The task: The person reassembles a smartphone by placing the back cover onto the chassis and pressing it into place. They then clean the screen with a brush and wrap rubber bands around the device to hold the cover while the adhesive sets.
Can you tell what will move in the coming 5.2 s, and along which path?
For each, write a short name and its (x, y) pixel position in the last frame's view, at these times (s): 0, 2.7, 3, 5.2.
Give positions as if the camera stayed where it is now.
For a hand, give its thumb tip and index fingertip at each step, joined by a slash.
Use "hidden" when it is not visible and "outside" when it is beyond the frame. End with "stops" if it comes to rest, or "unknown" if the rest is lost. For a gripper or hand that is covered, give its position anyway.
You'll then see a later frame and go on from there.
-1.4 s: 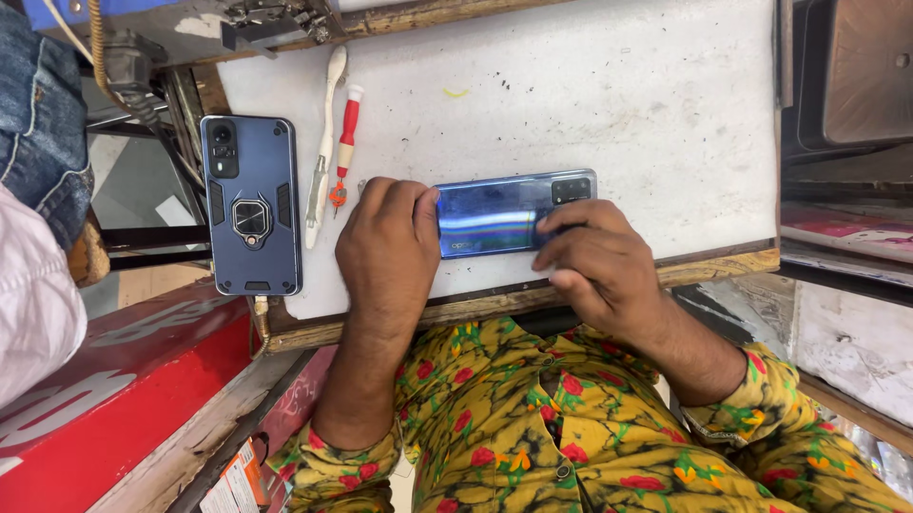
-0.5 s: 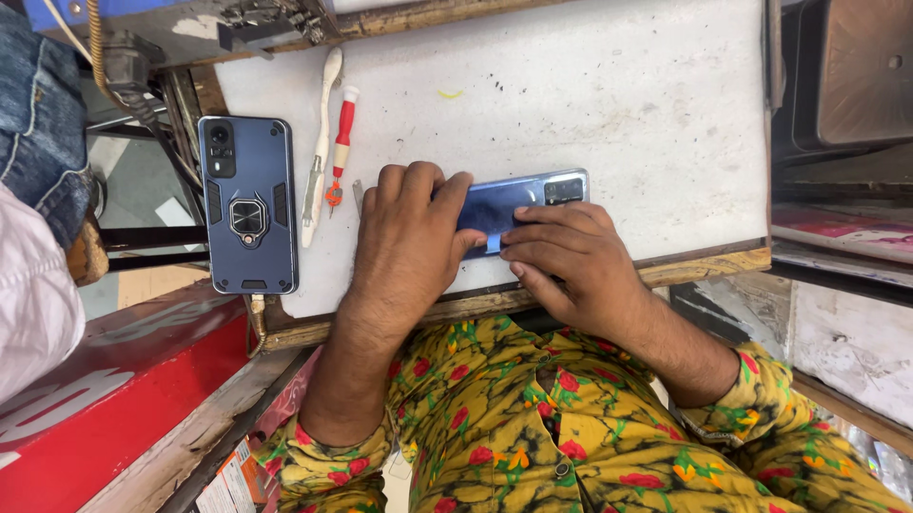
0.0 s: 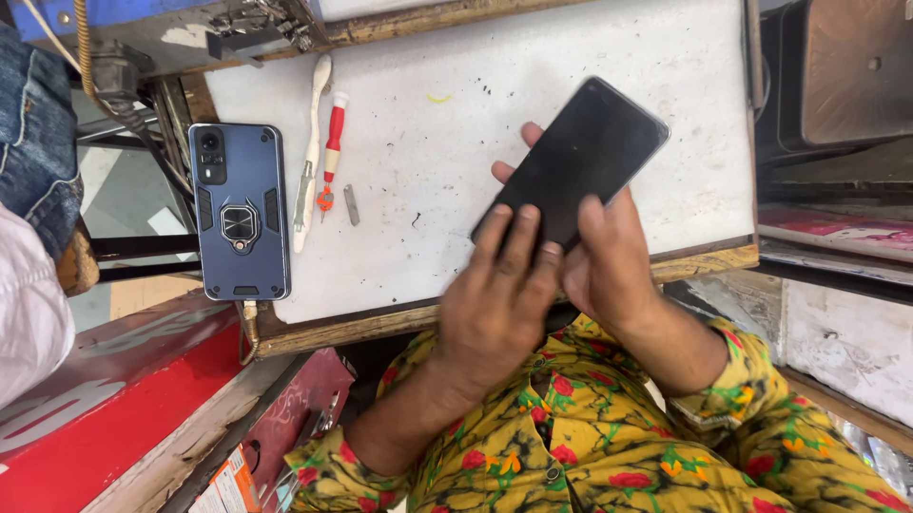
glossy blue smartphone with black screen: (571, 167) (540, 204) (540, 205) (550, 205)
left hand: (544, 263)/(547, 234) (476, 228)/(454, 187) (481, 234)/(456, 189) unknown

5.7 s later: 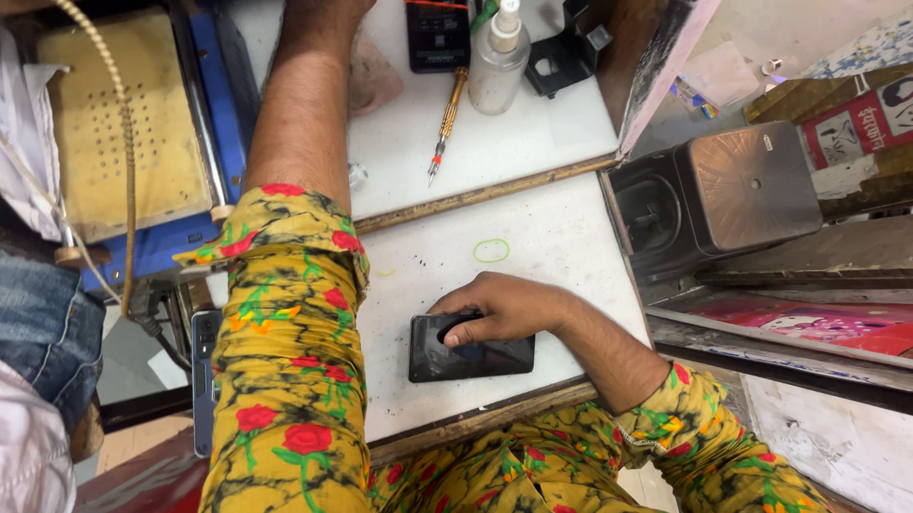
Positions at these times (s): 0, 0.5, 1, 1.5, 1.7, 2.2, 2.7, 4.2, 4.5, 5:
small gray metal blade: (317, 357) (317, 357) (317, 357) (317, 357) (334, 351) hidden hidden hidden hidden hidden
right hand: (451, 348)/(429, 325) (455, 350)/(432, 329) (451, 345)/(429, 315) (440, 331)/(427, 307) (446, 338)/(432, 312) (451, 364)/(422, 311) (484, 359)/(472, 321) (484, 367)/(476, 324) (481, 365)/(474, 321) (480, 361)/(472, 318)

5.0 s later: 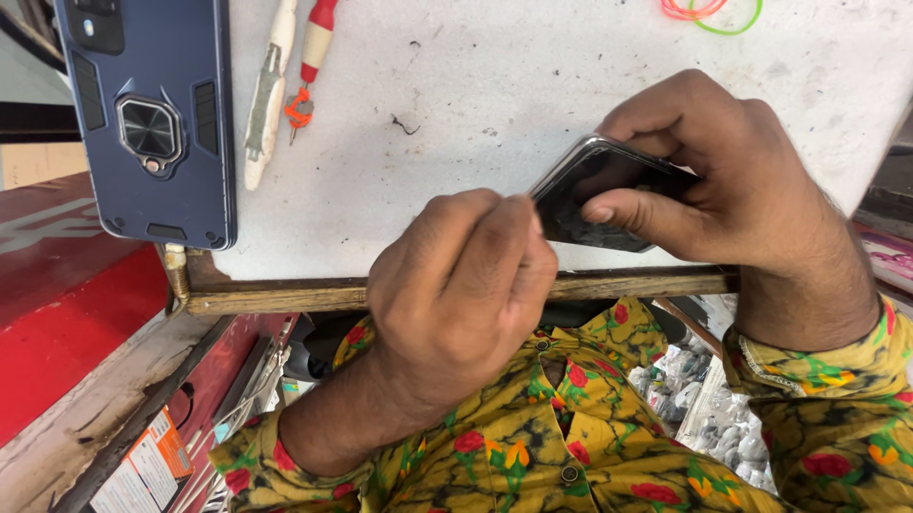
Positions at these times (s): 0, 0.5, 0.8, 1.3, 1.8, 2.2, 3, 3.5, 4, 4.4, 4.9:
glossy blue smartphone with black screen: (608, 194) (605, 192) (617, 185) (687, 205) (653, 185) (672, 174) (666, 170) (665, 172) (665, 170) (648, 159) (653, 148)
small gray metal blade: hidden hidden hidden hidden hidden hidden hidden hidden hidden (455, 76) (411, 124)
white toothbrush: (280, 40) (280, 40) (280, 40) (280, 40) (280, 40) (280, 40) (280, 40) (280, 40) (280, 40) (280, 40) outside
left hand: (528, 214)/(526, 198) (535, 199)/(529, 185) (469, 201)/(435, 199) (505, 245)/(464, 212) (615, 237)/(708, 184) (606, 216)/(696, 158) (617, 199)/(683, 144) (641, 213)/(693, 148) (627, 203)/(687, 145) (457, 106)/(458, 56) (305, 32)/outside
right hand: (601, 212)/(621, 137) (596, 205)/(618, 127) (622, 196)/(648, 121) (699, 224)/(680, 160) (650, 199)/(659, 160) (637, 195)/(649, 152) (634, 191)/(640, 147) (628, 191)/(634, 144) (623, 187)/(635, 142) (656, 157)/(654, 123) (669, 125)/(665, 99)

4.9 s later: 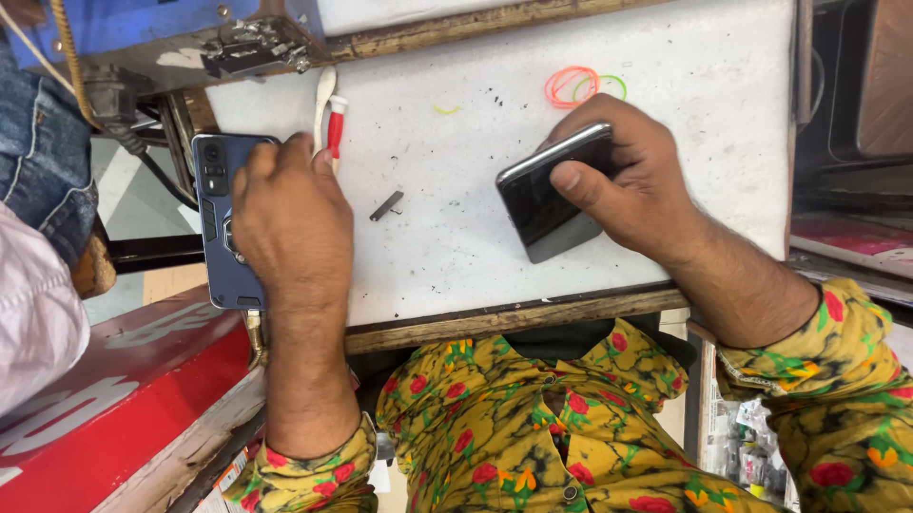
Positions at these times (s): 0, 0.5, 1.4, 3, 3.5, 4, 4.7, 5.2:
glossy blue smartphone with black screen: (559, 192) (548, 199) (554, 198) (523, 210) (531, 208) (534, 210) (548, 215) (550, 211)
white toothbrush: (317, 140) (465, 244) (536, 205) hidden hidden hidden (499, 215) (548, 181)
left hand: (328, 162)/(304, 139) (444, 273)/(446, 198) (529, 257)/(531, 168) unknown
right hand: (558, 176)/(563, 158) (540, 190)/(547, 160) (553, 183)/(565, 111) (525, 213)/(499, 165) (528, 208)/(505, 158) (534, 207)/(511, 159) (549, 209)/(551, 123) (557, 226)/(574, 135)

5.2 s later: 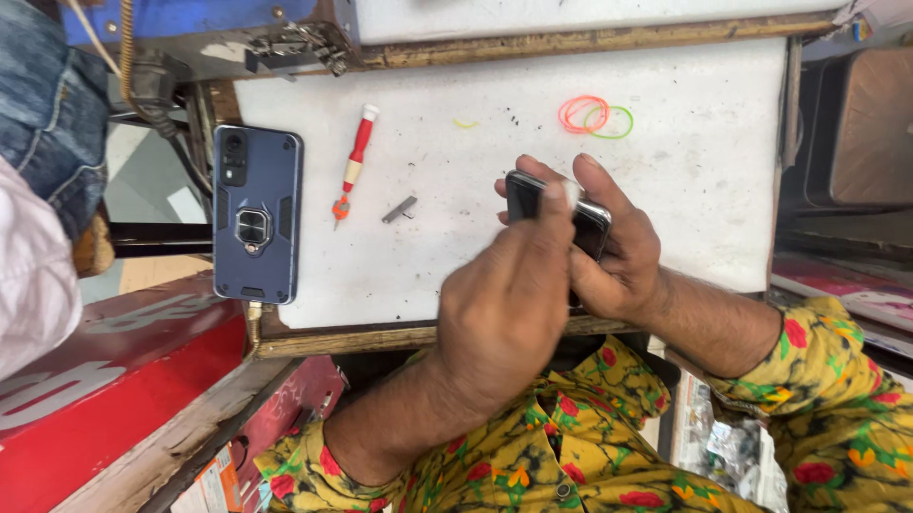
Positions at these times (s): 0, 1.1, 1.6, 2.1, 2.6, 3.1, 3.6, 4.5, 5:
glossy blue smartphone with black screen: (559, 228) (572, 228) (560, 205) (565, 235) (553, 247) (553, 250) (547, 254) (554, 229) (576, 218)
white toothbrush: (566, 200) (544, 165) (594, 192) (506, 164) (441, 266) (422, 257) (436, 245) (313, 236) (334, 219)
left hand: (541, 226)/(536, 167) (542, 228)/(546, 167) (576, 225)/(579, 158) (500, 203)/(496, 151) (456, 270)/(454, 237) (500, 252)/(499, 221) (500, 249)/(503, 217) (325, 236)/(309, 208) (408, 225)/(393, 207)
right hand: (563, 242)/(590, 161) (568, 239)/(602, 152) (579, 234)/(614, 137) (572, 241)/(611, 149) (578, 250)/(538, 198) (560, 258)/(519, 203) (547, 257)/(503, 195) (542, 222)/(512, 153) (579, 231)/(571, 188)

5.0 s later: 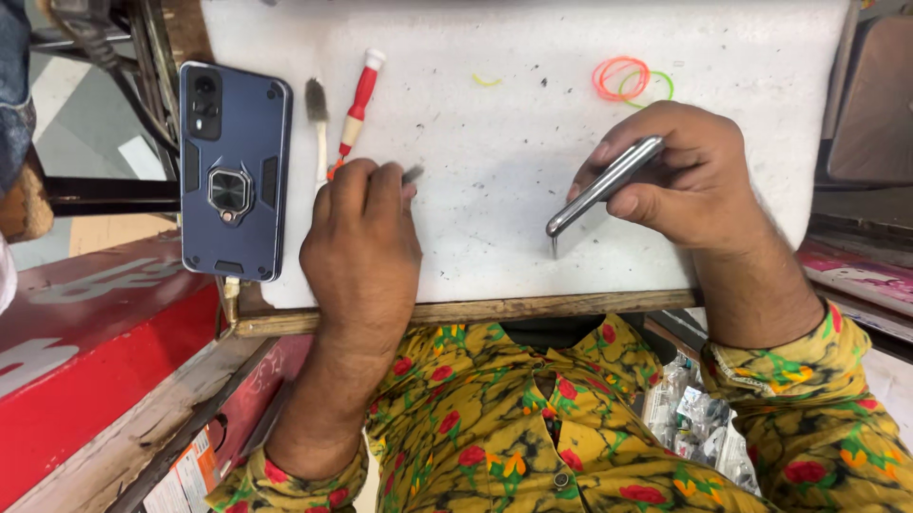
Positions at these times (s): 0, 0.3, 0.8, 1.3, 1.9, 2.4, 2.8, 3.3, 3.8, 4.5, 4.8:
glossy blue smartphone with black screen: (603, 191) (595, 197) (574, 203) (582, 200) (579, 197) (574, 201) (577, 195) (585, 188) (595, 182) (573, 197) (571, 198)
left hand: (409, 191)/(394, 170) (415, 206)/(417, 185) (517, 231)/(533, 197) (541, 205)/(552, 179) (527, 202)/(560, 172) (528, 207)/(560, 176) (521, 209)/(571, 167) (536, 209)/(577, 160) (550, 217)/(575, 169) (514, 208)/(552, 171) (523, 197)/(554, 168)
right hand: (606, 206)/(600, 157) (611, 204)/(609, 164) (575, 212)/(571, 158) (570, 210)/(565, 152) (568, 207)/(566, 151) (564, 213)/(563, 157) (571, 204)/(570, 152) (575, 199)/(571, 146) (578, 195)/(576, 141) (572, 197)/(566, 143) (570, 199)/(564, 146)

